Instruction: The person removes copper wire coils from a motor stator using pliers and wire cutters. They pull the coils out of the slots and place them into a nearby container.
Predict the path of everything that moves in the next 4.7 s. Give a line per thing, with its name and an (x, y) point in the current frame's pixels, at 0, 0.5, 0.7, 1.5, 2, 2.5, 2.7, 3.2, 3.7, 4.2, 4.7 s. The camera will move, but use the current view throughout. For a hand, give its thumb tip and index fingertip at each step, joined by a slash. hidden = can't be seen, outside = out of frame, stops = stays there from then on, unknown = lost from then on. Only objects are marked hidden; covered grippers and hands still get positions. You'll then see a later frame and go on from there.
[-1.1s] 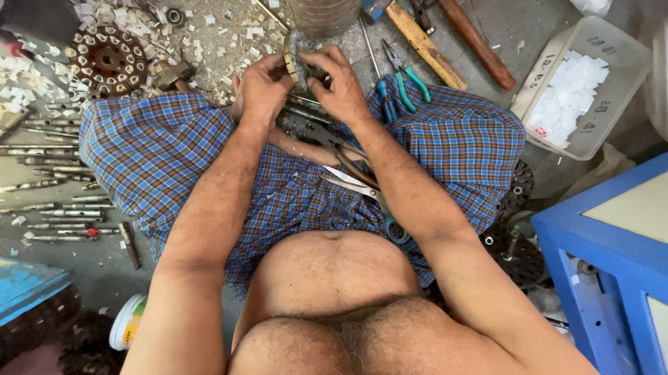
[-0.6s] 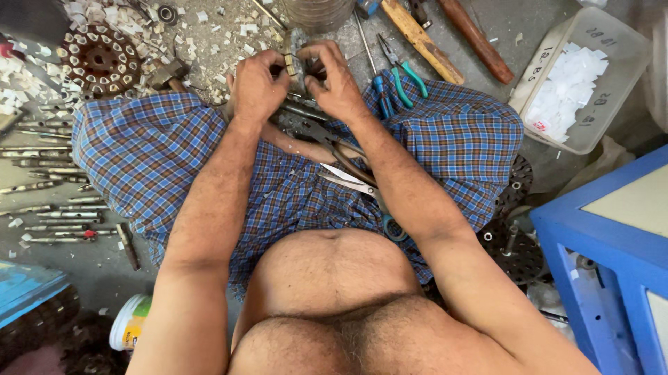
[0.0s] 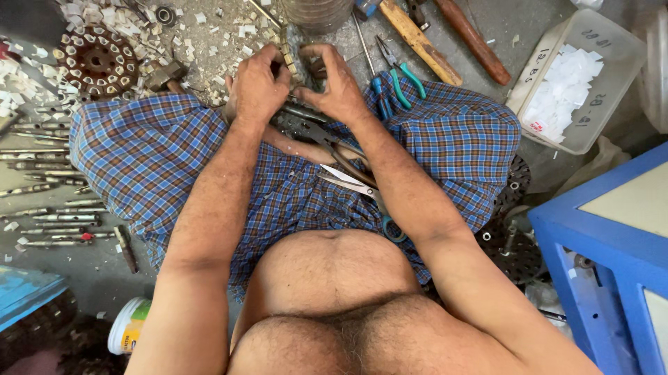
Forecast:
round slotted stator with white face: (295, 57) (294, 61) (297, 54) (279, 60) (276, 53) (284, 59) (280, 55) (283, 55) (283, 64) (277, 67) (275, 72)
left hand: (281, 70)/(280, 66) (272, 51)/(273, 47) (268, 44)/(271, 40) (264, 53)/(261, 38) (253, 43)/(246, 28) (261, 47)/(253, 31) (256, 42)/(253, 30) (253, 39)/(255, 31) (237, 39)/(272, 30) (218, 38)/(266, 17) (212, 40)/(262, 14)
right hand: (297, 93)/(304, 54) (299, 96)/(294, 62) (317, 64)/(325, 34) (317, 67)/(313, 47) (316, 63)/(314, 24) (319, 60)/(319, 33) (337, 51)/(325, 46) (332, 51)/(323, 43) (328, 56)/(288, 32) (325, 69)/(279, 29) (322, 73)/(281, 28)

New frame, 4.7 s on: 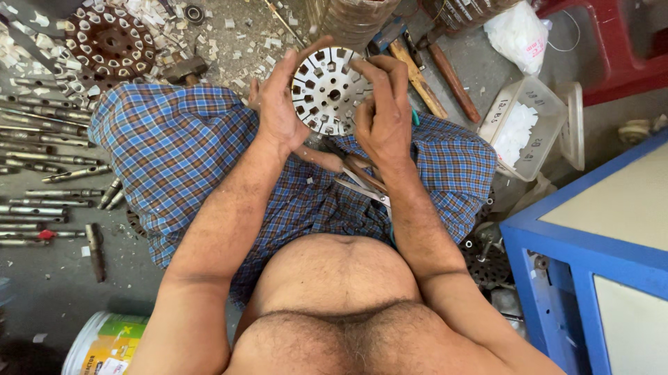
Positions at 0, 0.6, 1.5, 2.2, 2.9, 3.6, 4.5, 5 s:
round slotted stator with white face: (333, 92) (321, 104) (329, 74) (51, 249) hidden hidden hidden hidden
rusty brown stator with white slot liners: (111, 44) (111, 44) (111, 44) (111, 44) (111, 44) (111, 44) outside (201, 7)
left hand: (289, 55)/(324, 46) (261, 49)/(283, 77) (266, 51)/(268, 53) outside outside outside (18, 333)/outside (95, 176)/(22, 154)
right hand: (373, 100)/(359, 59) (342, 103)/(354, 84) (333, 92)/(341, 76) (262, 128)/(249, 117) (247, 119)/(242, 108) (218, 97)/(200, 76) (78, 17)/outside outside

